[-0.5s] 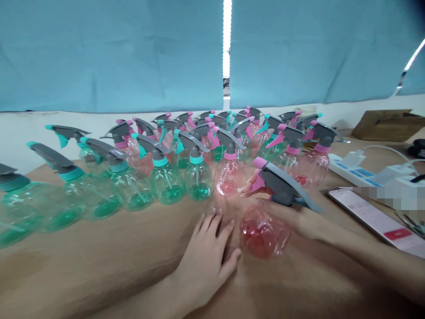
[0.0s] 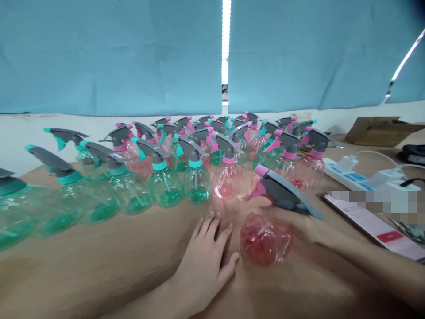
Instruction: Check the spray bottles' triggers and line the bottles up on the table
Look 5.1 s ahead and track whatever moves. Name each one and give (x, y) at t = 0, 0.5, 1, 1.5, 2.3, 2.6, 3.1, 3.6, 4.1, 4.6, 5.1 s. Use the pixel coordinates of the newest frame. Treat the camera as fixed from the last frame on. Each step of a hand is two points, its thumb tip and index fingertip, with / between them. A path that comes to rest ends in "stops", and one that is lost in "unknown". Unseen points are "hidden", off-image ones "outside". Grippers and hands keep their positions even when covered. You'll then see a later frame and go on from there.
pink spray bottle with grey trigger head: (270, 222) (272, 224) (282, 197) (260, 173) (259, 165) stops
pink spray bottle with grey trigger head: (286, 162) (286, 162) (286, 162) (286, 162) (286, 162) (286, 162) (302, 171) (364, 231) (297, 231) (228, 221) (225, 216)
left hand: (234, 255)/(232, 229) (234, 250)/(232, 228) (233, 248)/(232, 227) (234, 248)/(232, 225) (233, 246)/(231, 223) (233, 245)/(228, 221) (231, 243)/(229, 220) (233, 245)/(229, 221) (233, 250)/(230, 226) (213, 248)/(217, 229) (210, 245)/(212, 224)
right hand: (256, 208)/(253, 208) (255, 215)/(251, 195) (272, 195)/(290, 194) (251, 166)/(269, 168) (300, 172)/(300, 168) (291, 166)/(301, 153) (293, 172)/(301, 166) (337, 212)/(316, 175) (283, 209)/(288, 204) (215, 205)/(216, 204) (214, 203)/(226, 212)

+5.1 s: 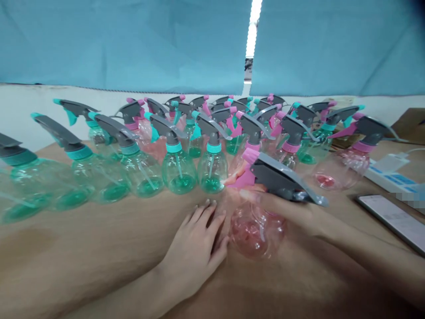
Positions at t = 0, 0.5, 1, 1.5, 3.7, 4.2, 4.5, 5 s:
pink spray bottle with grey trigger head: (262, 213) (272, 216) (270, 216) (270, 217) (271, 217) (274, 215) (275, 215) (277, 217)
right hand: (244, 194)/(257, 206) (251, 193)/(255, 195) (245, 196)/(241, 197) (244, 196)/(263, 202) (263, 194)/(277, 216) (254, 195)/(249, 194) (254, 196)/(243, 184) (255, 197)/(256, 193)

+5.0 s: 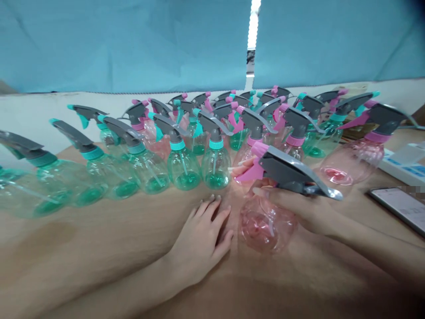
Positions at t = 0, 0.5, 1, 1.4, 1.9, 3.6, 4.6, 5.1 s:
right hand: (255, 190)/(255, 187) (255, 192)/(257, 190) (261, 193)/(272, 199) (263, 192)/(283, 192) (259, 188)/(251, 182) unknown

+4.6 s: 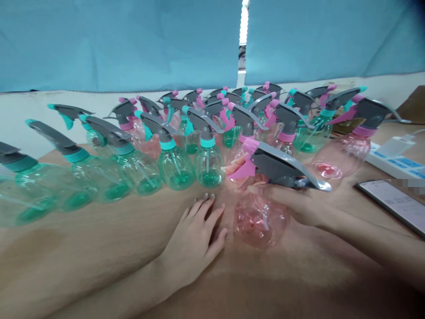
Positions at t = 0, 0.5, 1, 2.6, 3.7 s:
right hand: (251, 188)/(247, 187) (250, 188)/(256, 190) (252, 189)/(248, 192) (251, 186)/(251, 188) (271, 210)/(269, 196)

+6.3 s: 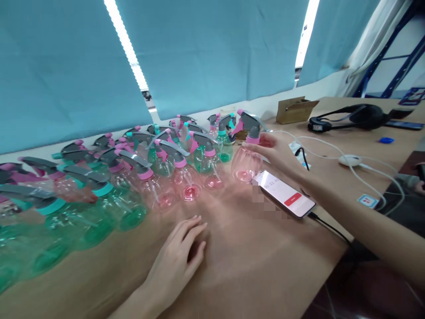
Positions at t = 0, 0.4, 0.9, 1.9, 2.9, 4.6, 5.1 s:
pink spray bottle with grey trigger head: (248, 154) (213, 227) (144, 291) (120, 268) (139, 255) (149, 251) (136, 258)
left hand: (199, 242)/(207, 228) (212, 270)/(191, 220) (175, 317)/(166, 250) outside/(143, 268) (142, 317)/(144, 270) stops
right hand: (247, 148)/(245, 145) (214, 225)/(207, 206) (114, 306)/(123, 252) (113, 236)/(132, 237) (134, 236)/(131, 232) (149, 229)/(157, 235) unknown

